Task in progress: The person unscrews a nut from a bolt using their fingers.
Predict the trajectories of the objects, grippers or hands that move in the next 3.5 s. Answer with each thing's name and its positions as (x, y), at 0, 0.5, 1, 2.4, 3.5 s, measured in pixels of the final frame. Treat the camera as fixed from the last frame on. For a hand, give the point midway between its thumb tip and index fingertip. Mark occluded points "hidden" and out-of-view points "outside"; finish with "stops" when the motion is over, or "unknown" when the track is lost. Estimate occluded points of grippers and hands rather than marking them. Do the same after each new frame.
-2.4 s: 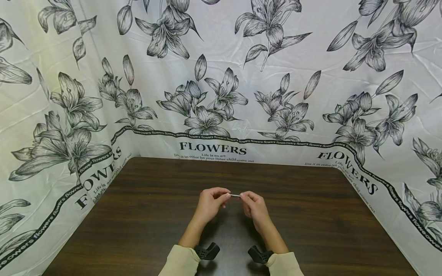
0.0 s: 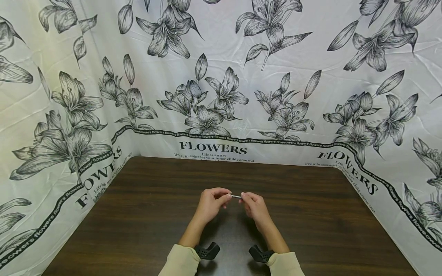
silver metal bolt: (235, 196) (234, 195) (234, 195) (230, 202) (228, 205)
left hand: (227, 197) (226, 196) (226, 195) (220, 202) (218, 205)

